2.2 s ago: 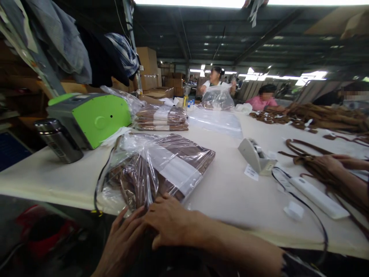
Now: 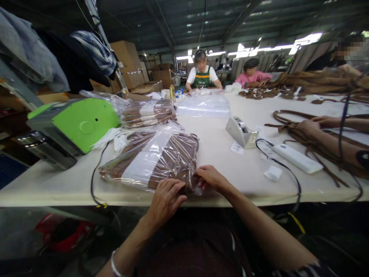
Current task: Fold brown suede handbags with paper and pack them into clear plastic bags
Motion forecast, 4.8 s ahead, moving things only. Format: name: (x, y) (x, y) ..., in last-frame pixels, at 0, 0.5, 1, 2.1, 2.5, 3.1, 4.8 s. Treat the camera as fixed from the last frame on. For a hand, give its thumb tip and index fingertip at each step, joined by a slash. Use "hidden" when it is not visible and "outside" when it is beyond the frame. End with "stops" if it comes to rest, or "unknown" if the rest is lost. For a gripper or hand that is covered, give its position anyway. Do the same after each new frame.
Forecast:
left hand: (185, 192)/(185, 185) (192, 181)/(194, 183) (184, 190)/(189, 180) (169, 180)/(174, 175) (168, 189)/(176, 178) (171, 199)/(180, 189) unknown
right hand: (196, 173)/(195, 177) (192, 184)/(195, 183) unknown

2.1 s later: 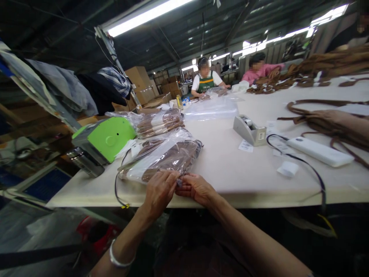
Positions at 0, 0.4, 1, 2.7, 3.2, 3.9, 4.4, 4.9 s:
brown handbag in clear plastic bag: (163, 158) (162, 160) (161, 162) hidden hidden (159, 166) (155, 167) (153, 166)
left hand: (174, 178)/(178, 174) (174, 187)/(180, 176) (178, 196)/(185, 186) unknown
right hand: (178, 179)/(178, 177) (180, 181)/(183, 180) (180, 181)/(184, 185) (256, 121)/(260, 126) (261, 120)/(265, 123) (192, 173)/(198, 177) (186, 185)/(196, 189) (181, 184)/(189, 181)

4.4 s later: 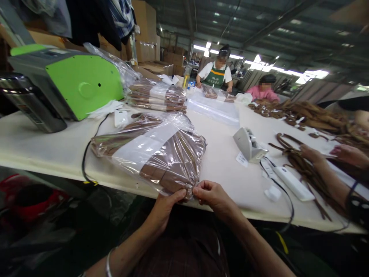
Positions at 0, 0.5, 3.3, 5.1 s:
brown handbag in clear plastic bag: (155, 154) (155, 152) (171, 160) (260, 94)
left hand: (186, 191)/(186, 188) (183, 187)/(184, 192) (121, 165)/(119, 151) (188, 138)/(195, 143)
right hand: (193, 190)/(199, 194) (185, 186)/(192, 183) (199, 176)/(199, 160) unknown

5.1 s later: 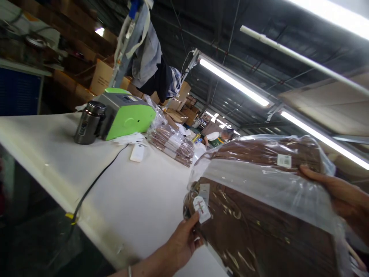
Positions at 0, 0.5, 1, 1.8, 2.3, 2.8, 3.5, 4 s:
brown handbag in clear plastic bag: (265, 200) (252, 191) (203, 131) (177, 140) (176, 134) stops
left hand: (200, 211)/(201, 217) (205, 187)/(203, 187) unknown

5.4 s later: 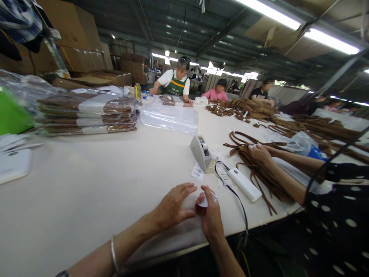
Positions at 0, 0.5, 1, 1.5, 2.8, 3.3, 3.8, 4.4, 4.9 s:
brown suede handbag with paper band: (283, 169) (283, 169) (283, 169) (283, 169) (283, 169) (157, 150) (146, 159) (139, 159) (137, 167)
small white label: (206, 199) (197, 179) (199, 176) (198, 172) hidden (198, 183) stops
left hand: (189, 207)/(193, 192) (192, 185)/(196, 175) (194, 183)/(197, 178) (202, 184)/(197, 178) (174, 171)/(177, 168) unknown
right hand: (207, 187)/(203, 188) (203, 178)/(204, 178) (212, 166)/(220, 162) (208, 156)/(215, 151) (192, 169)/(190, 169) (203, 131)/(193, 124) (176, 162)/(180, 159) (115, 204)/(104, 194) (141, 211)/(134, 204)

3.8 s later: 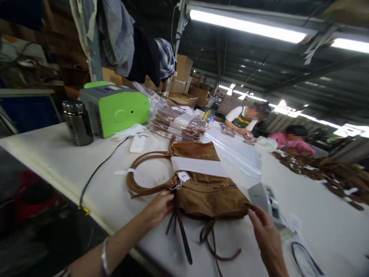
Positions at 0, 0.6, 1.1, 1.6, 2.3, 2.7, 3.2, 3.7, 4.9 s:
brown suede handbag with paper band: (202, 178) (203, 179) (200, 186) (200, 188) (202, 185) (200, 185) (198, 186) (198, 182) (198, 185)
left hand: (178, 198)/(183, 197) (144, 208)/(144, 205) (157, 262)/(156, 259) (172, 212)/(172, 208) (168, 262)/(173, 254) outside outside/(166, 274) (199, 205)/(207, 205) (186, 165)/(188, 157)
right hand: (249, 207)/(249, 204) (185, 209)/(180, 194) (219, 239)/(210, 225) (204, 227)/(197, 221) (216, 240)/(211, 237) (187, 219)/(188, 207) (221, 205)/(222, 206) (223, 214)/(225, 217) (216, 199)/(217, 203)

